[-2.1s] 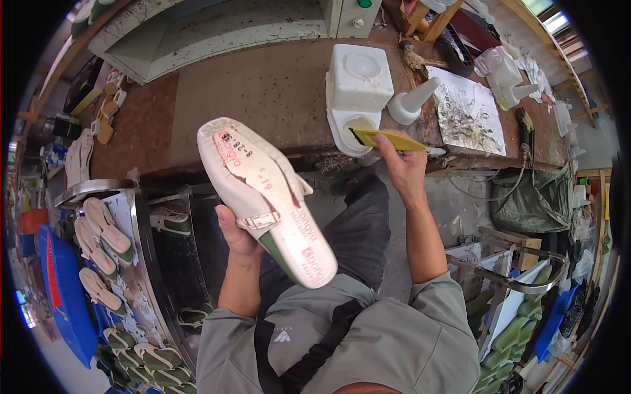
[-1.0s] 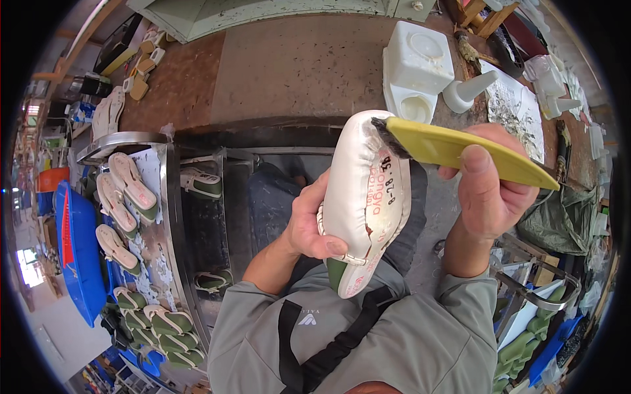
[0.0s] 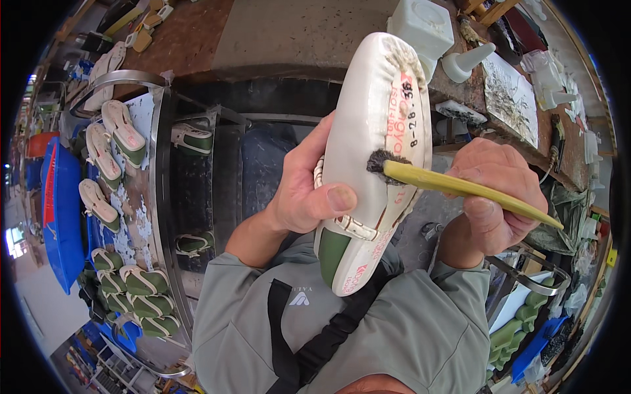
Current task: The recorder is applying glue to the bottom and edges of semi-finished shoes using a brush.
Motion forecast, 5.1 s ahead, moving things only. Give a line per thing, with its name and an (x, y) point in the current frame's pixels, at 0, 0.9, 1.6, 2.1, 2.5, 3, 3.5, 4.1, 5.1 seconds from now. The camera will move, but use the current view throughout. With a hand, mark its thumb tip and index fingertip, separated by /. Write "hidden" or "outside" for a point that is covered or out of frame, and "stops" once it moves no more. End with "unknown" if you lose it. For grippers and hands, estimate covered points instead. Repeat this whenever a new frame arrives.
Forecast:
cream shoe on green last: (375, 165) (359, 169) (354, 158) (336, 140) (287, 131) (327, 113) (325, 118) (342, 149) (313, 173)
yellow glue brush: (463, 187) (445, 236) (452, 233) (435, 240) (408, 279) (436, 258) (465, 215) (480, 118) (545, 148)
left hand: (352, 197)/(365, 111) (326, 159)/(346, 102) (315, 145)/(333, 91) (244, 145)/(297, 119) (202, 170)/(247, 120) (247, 92)/(292, 56) (242, 78)/(292, 55) (306, 196)/(330, 110) (279, 167)/(348, 117)
right hand: (458, 203)/(466, 175) (436, 252)/(445, 228) (454, 244)/(453, 220) (419, 254)/(440, 234) (413, 278)/(431, 261) (426, 272)/(423, 263) (469, 249)/(464, 215) (450, 132)/(450, 111) (564, 169)/(561, 102)

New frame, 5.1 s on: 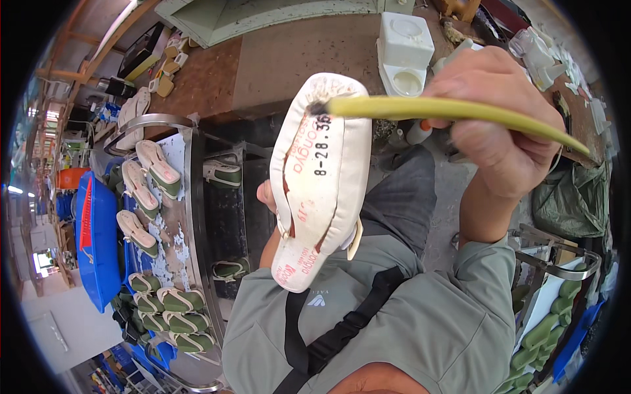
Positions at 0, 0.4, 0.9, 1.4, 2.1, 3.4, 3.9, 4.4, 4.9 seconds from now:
cream shoe on green last: (317, 185) (326, 177) (311, 176) (317, 180) (306, 180) (307, 173) (308, 173) (281, 162) (289, 147)
yellow glue brush: (454, 109) (549, 180) (424, 188) (402, 208) (383, 169) (397, 167) (353, 254) (453, 103) (421, 74)
left hand: (290, 182)/(341, 137) (275, 154)/(332, 126) (283, 129)/(343, 124) (287, 134)/(313, 123) (247, 166)/(289, 131) (265, 132)/(330, 123) (265, 142)/(317, 122) (244, 151)/(294, 129) (248, 138)/(280, 115)
right hand: (481, 119)/(457, 66) (559, 168)/(540, 143) (394, 188)/(389, 176) (338, 211)/(348, 194) (324, 206)/(367, 191) (368, 168)/(367, 178) (325, 259)/(301, 205) (448, 93)/(440, 97) (450, 52)/(468, 58)

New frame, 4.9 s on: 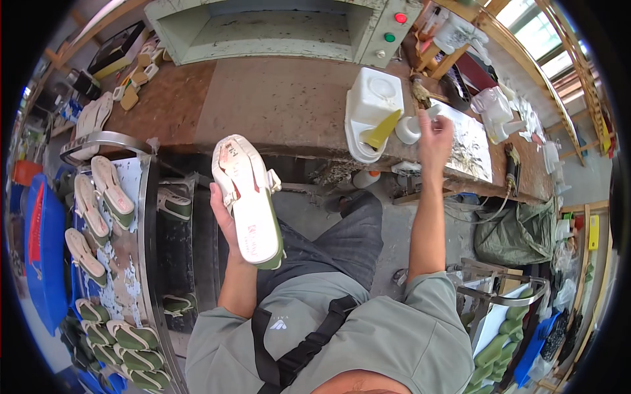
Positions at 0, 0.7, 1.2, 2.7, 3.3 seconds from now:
cream shoe on green last: (248, 200) (263, 180) (276, 204) (274, 208) (225, 159)
white conical glue pot cap: (414, 126) (388, 125) (379, 131) stops
left hand: (209, 186)/(242, 165) (223, 176)/(245, 146) (236, 237)/(250, 176) (205, 208)/(249, 159) (208, 143)/(242, 118)
right hand: (414, 114)/(429, 118) (375, 127)/(391, 124) (344, 262)/(330, 210) (300, 300)/(319, 228) (441, 142)/(437, 139)

